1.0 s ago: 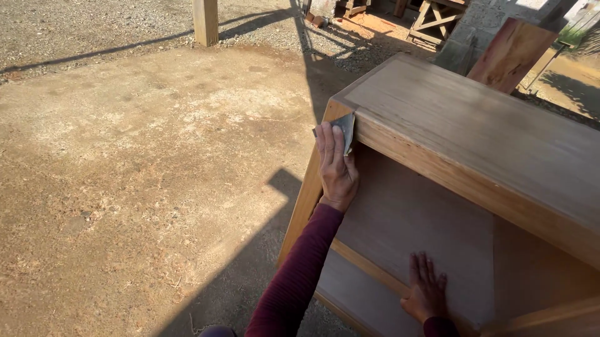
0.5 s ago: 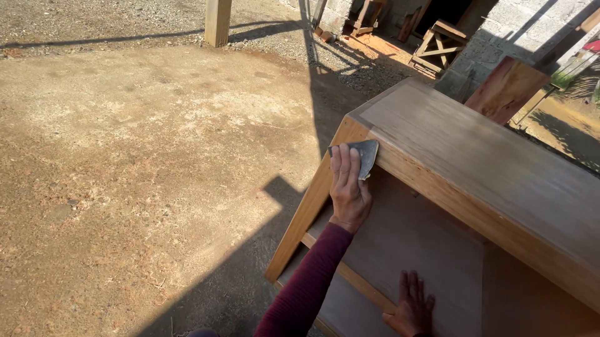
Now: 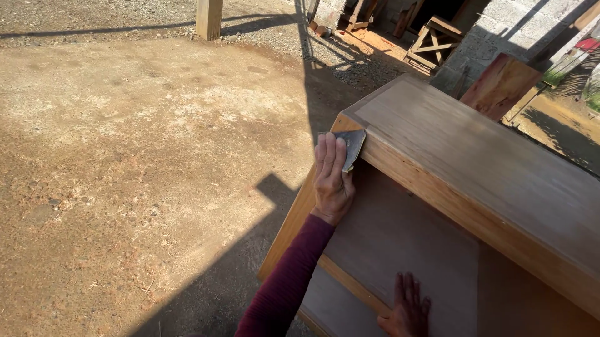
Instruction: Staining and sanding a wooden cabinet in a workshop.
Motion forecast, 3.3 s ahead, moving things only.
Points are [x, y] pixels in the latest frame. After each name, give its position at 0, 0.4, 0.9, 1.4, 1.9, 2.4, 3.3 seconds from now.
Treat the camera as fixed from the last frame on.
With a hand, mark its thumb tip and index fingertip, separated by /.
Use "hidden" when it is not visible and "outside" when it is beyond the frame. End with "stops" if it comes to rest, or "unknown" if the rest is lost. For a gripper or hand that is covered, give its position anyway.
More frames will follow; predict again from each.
gray sandpaper piece: [348, 147] [319, 182] [332, 206] [347, 174] [334, 209] [330, 196] [273, 218]
left hand: [340, 171]/[336, 147] [319, 195]/[313, 175] [320, 209]/[332, 193] [323, 198]/[335, 185] [317, 207]/[336, 193] [301, 207]/[325, 197] [260, 216]/[282, 199]
right hand: [381, 322]/[402, 277] [381, 321]/[403, 277] [378, 329]/[403, 283] [381, 331]/[404, 282] [385, 330]/[410, 282] outside/[398, 297] [365, 329]/[402, 291]

